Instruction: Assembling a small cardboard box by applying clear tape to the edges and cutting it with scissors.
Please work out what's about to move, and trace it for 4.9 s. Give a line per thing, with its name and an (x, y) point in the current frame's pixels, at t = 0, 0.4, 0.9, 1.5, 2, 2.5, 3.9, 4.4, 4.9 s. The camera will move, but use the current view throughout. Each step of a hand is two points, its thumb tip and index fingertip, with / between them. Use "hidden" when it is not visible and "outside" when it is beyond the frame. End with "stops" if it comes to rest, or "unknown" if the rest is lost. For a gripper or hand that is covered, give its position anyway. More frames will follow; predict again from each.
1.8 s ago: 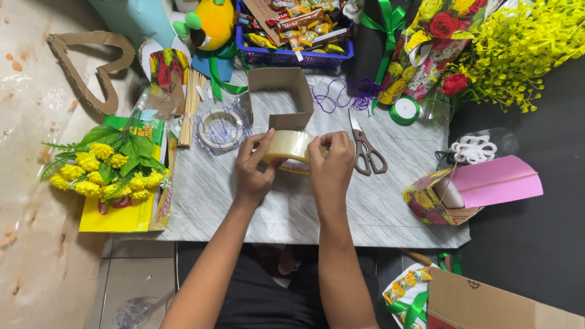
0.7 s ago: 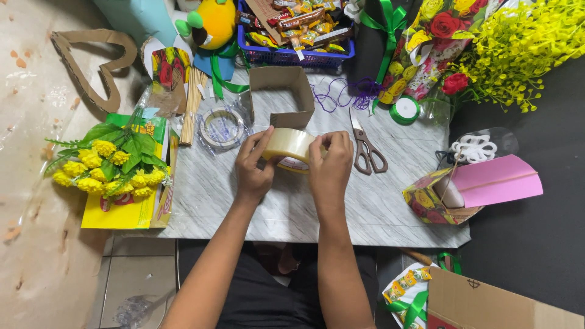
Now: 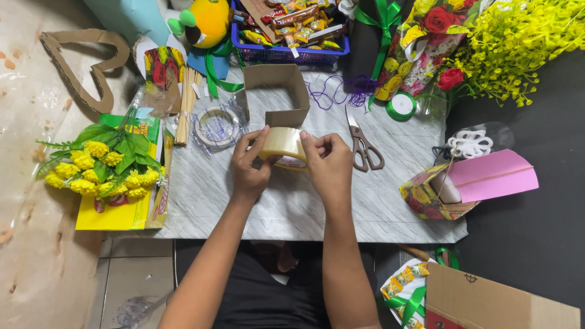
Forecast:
left hand: (282, 155)/(266, 126) (282, 156)/(266, 127) (277, 151)/(262, 125) (278, 153)/(262, 126) (276, 150)/(261, 124) (271, 148)/(257, 122) (276, 149)/(257, 148) (293, 176)/(261, 129) (272, 133)/(266, 148)
right hand: (302, 136)/(313, 148) (316, 133)/(313, 143) (319, 134)/(315, 146) (332, 130)/(317, 149) (310, 139)/(308, 153) (320, 142)/(320, 152) (329, 157)/(325, 168) (332, 145)/(326, 157) (317, 144)/(312, 157)

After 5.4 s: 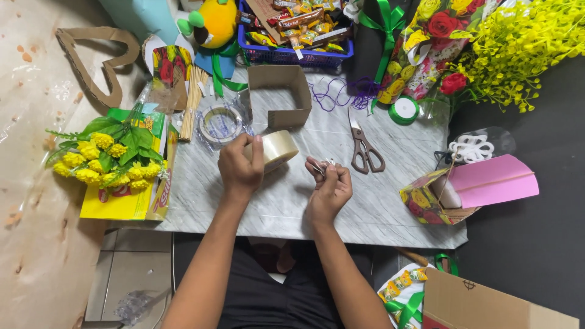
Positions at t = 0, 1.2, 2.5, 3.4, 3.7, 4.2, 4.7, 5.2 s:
large clear packing tape roll: (275, 151) (287, 146) (247, 145) (252, 159) (253, 159) (266, 146) stops
left hand: (258, 136)/(258, 151) (277, 123)/(273, 140) (213, 136)/(231, 137) (266, 163)/(275, 153) (266, 163)/(273, 155) (282, 153)/(287, 131) (303, 164)/(304, 135) (319, 175)/(301, 132)
right hand: (331, 165)/(326, 176) (343, 150)/(340, 165) (363, 155)/(356, 166) (369, 147)/(367, 161) (369, 150)/(356, 153) (383, 135)/(378, 136) (384, 116)/(384, 113) (377, 125)/(379, 123)

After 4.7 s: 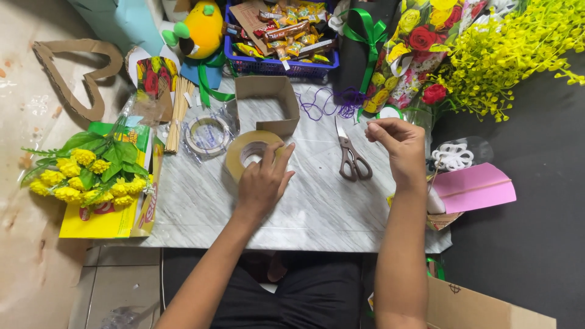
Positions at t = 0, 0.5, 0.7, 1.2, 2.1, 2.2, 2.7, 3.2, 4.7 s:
brown-handled scissors: (348, 151) (348, 151) (348, 151) (348, 151) (348, 151) (348, 151) (348, 151) (348, 151) (345, 174)
left hand: (291, 173)/(292, 145) (308, 184)/(288, 141) (344, 147)/(344, 125) (364, 131)/(359, 137) (355, 118)/(353, 127) (356, 118)/(353, 125) (348, 130)/(357, 125) (321, 113)/(345, 114) (315, 104)/(332, 104)
right hand: (369, 125)/(369, 122) (363, 134)/(365, 132) (360, 134)/(364, 133) (356, 140)/(362, 139) (353, 134)/(352, 130) (355, 133)/(355, 131) (359, 128)/(362, 126) (356, 146)/(362, 141) (331, 192)/(353, 199)

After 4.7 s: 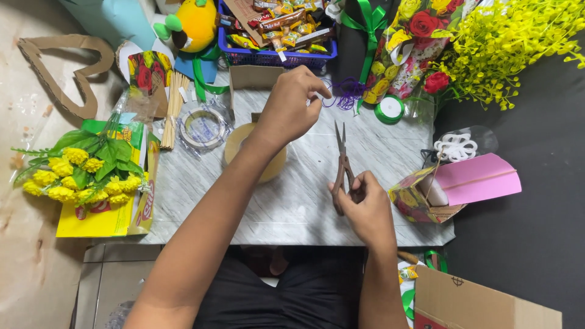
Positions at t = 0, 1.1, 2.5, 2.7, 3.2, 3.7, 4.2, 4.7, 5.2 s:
brown-handled scissors: (344, 169) (318, 173) (351, 150) (346, 150) (321, 152) stops
strip of clear tape: hidden hidden (288, 95) (284, 101) (282, 125) (277, 123) (274, 122) (270, 122) (260, 125)
left hand: (312, 97)/(330, 97) (339, 110)/(351, 108) (280, 89)/(293, 80) (272, 95)/(284, 87) (275, 120)/(287, 112) (265, 120)/(276, 109) (263, 119)/(272, 106) (258, 117)/(265, 105) (248, 121)/(254, 109)
right hand: (330, 187)/(353, 193) (310, 175)/(329, 182) (346, 165)/(365, 164) (345, 154)/(361, 150) (285, 134)/(285, 125) (285, 136)/(286, 122) (284, 135)/(282, 129) (275, 133)/(277, 135) (271, 137)/(279, 154)

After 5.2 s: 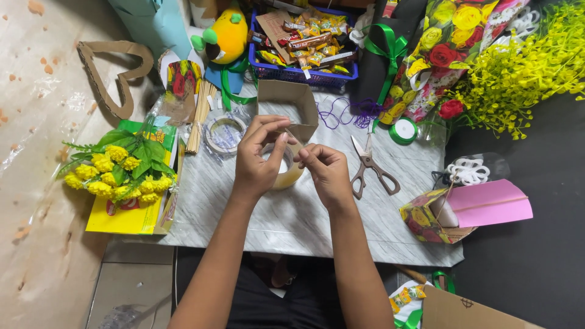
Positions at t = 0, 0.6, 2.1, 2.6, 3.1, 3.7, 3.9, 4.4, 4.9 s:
small folded cardboard box: (287, 103) (287, 103) (291, 101) (327, 106) (333, 123) (333, 123) (341, 113) (342, 122) (344, 121)
strip of clear tape: (292, 137) (274, 136) (233, 126) (258, 118) (310, 96) (320, 83) (329, 86) (347, 110) (348, 126)
left hand: (284, 132)/(290, 122) (260, 135)/(268, 122) (230, 130)/(230, 115) (254, 120)/(258, 107) (309, 98)/(312, 88) (317, 80)/(322, 77) (325, 82)/(331, 78) (346, 108)/(353, 104) (346, 124)/(351, 119)
right hand: (300, 149)/(305, 166) (285, 152)/(283, 141) (314, 124)/(314, 122) (345, 137)/(346, 133) (345, 154)/(345, 153) (348, 151)/(345, 151) (356, 149)/(349, 147) (349, 152)/(350, 146) (342, 153)/(343, 149)

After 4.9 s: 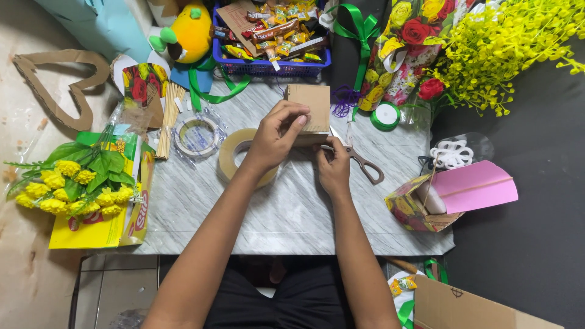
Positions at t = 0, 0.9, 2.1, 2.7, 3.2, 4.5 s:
small folded cardboard box: (308, 112) (310, 105) (308, 112) (307, 114) (306, 116) (304, 99)
strip of clear tape: (307, 118) (307, 92) (298, 127) (297, 129) (297, 130) (288, 139)
left hand: (304, 116)/(311, 110) (304, 89)/(311, 85) (295, 126)/(299, 121) (293, 128)/(298, 123) (293, 129)/(297, 124) (288, 143)/(288, 130)
right hand: (315, 145)/(315, 141) (314, 147)/(314, 143) (315, 146)/(329, 124) (310, 143)/(312, 141) (311, 143)/(314, 141) (284, 164)/(284, 146)

